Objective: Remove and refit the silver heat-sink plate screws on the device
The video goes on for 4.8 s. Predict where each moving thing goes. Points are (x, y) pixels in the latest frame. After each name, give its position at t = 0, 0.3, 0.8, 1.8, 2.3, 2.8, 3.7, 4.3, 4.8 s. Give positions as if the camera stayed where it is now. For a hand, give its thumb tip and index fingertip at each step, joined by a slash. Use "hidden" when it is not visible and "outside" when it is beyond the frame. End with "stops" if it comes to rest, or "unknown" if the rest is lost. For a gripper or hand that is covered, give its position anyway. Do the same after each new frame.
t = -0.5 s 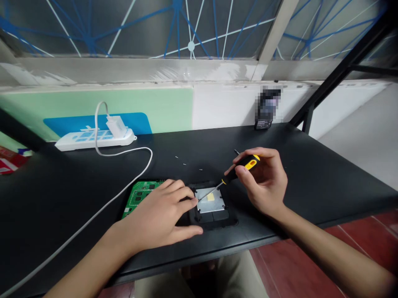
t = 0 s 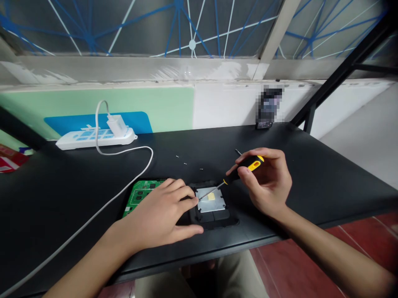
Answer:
yellow and black screwdriver: (237, 173) (237, 174) (237, 179) (210, 166) (208, 164) (213, 164) (216, 164) (209, 169) (203, 173)
left hand: (201, 229)/(198, 205) (202, 228)/(199, 204) (201, 228)/(199, 205) (202, 226)/(198, 206) (201, 222)/(198, 205) (201, 222)/(200, 204) (201, 223)/(199, 206) (200, 224)/(196, 208) (202, 234)/(202, 184)
right hand: (238, 171)/(252, 156) (239, 172)/(252, 158) (237, 178)/(255, 162) (204, 171)/(204, 144) (203, 168)/(202, 141) (210, 164)/(212, 137) (214, 164)/(220, 136) (209, 177)/(206, 144) (192, 181)/(190, 158)

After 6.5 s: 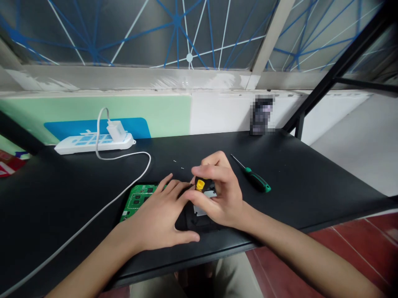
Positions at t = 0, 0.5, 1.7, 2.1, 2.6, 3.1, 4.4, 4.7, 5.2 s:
right hand: (188, 192)/(191, 170) (190, 185)/(194, 169) (206, 181)/(196, 158) (210, 187)/(201, 156) (193, 196)/(196, 176) (193, 189)/(196, 164) (194, 197)/(193, 176) (205, 186)/(198, 156) (207, 188)/(195, 165)

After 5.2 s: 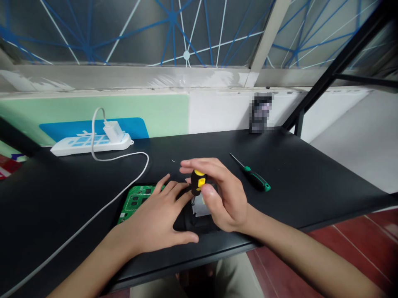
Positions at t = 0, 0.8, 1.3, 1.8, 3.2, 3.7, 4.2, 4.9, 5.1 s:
yellow and black screwdriver: (198, 183) (197, 189) (194, 185) (191, 184) (199, 178) (195, 179) (210, 169) (222, 165) (221, 165)
right hand: (205, 189)/(191, 165) (190, 196)/(190, 179) (195, 192)/(189, 173) (186, 193)/(189, 175) (191, 186)/(195, 167) (186, 185)/(191, 168) (204, 167)/(211, 140) (215, 163)/(216, 156) (214, 163)/(216, 155)

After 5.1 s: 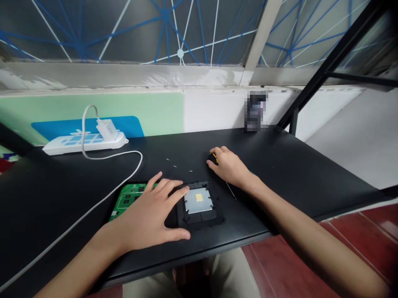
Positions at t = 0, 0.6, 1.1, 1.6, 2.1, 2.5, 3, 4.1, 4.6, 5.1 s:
yellow and black screwdriver: (215, 162) (230, 172) stops
green circuit board: (129, 200) (129, 200) (137, 211) (168, 208) (182, 197) (182, 197) (180, 198) (179, 197) stops
black cover with silver heat-sink plate: (199, 204) (199, 204) (199, 204) (214, 203) (229, 201) (226, 203) (218, 210) stops
black device case shell: (127, 203) (127, 203) (135, 214) (166, 210) (181, 200) (181, 199) (178, 200) stops
left hand: (190, 236)/(191, 190) (155, 227)/(162, 180) (124, 237)/(134, 183) (158, 234)/(165, 184) (175, 229)/(182, 173) (174, 227)/(175, 172) (173, 225)/(173, 172) (167, 222)/(171, 172) stops
right hand: (209, 161)/(211, 153) (206, 156)/(212, 150) (208, 152)/(213, 145) (210, 146)/(213, 141) (210, 147)/(211, 143) (197, 163)/(196, 156) (195, 189)/(196, 178) (206, 214)/(196, 189) (205, 216)/(197, 186) (201, 200)/(182, 176)

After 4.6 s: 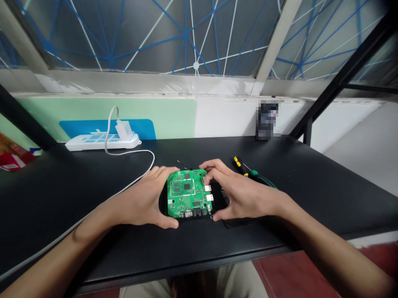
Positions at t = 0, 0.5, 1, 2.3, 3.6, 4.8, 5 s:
green circuit board: (189, 195) (189, 195) (190, 193) (189, 172) (192, 169) (187, 159) (190, 161)
left hand: (176, 223)/(182, 174) (176, 225)/(181, 174) (179, 232)/(182, 170) (179, 192)/(177, 150) (185, 190)/(184, 145) (191, 186)/(170, 134) (197, 192)/(172, 132)
right hand: (217, 221)/(209, 188) (213, 203)/(194, 177) (213, 201)/(197, 174) (205, 203)/(200, 151) (201, 192)/(203, 143) (210, 200)/(218, 134) (200, 213)/(210, 138)

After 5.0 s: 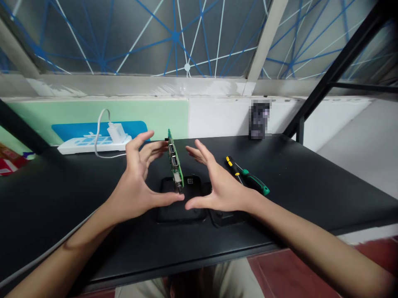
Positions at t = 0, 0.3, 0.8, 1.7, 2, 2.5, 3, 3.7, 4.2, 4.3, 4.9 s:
green circuit board: (175, 162) (178, 174) (178, 174) (182, 172) (183, 173) (183, 171) (183, 173) (183, 173) (182, 175) (181, 175) (174, 164)
left hand: (183, 193)/(158, 134) (190, 206)/(168, 137) (190, 207)/(170, 138) (176, 191)/(173, 144) (174, 192)/(174, 145) (175, 190)/(176, 144) (174, 191)/(175, 145) (175, 192)/(177, 148) (181, 193)/(184, 150) (180, 193)/(185, 152) (182, 187)/(162, 135)
right hand: (188, 214)/(197, 139) (185, 219)/(192, 141) (187, 216)/(195, 139) (193, 194)/(196, 138) (195, 193)/(195, 139) (196, 192)/(196, 137) (195, 196)/(197, 137) (195, 196)/(197, 137) (190, 196)/(192, 142) (189, 197)/(190, 145) (198, 180)/(202, 134)

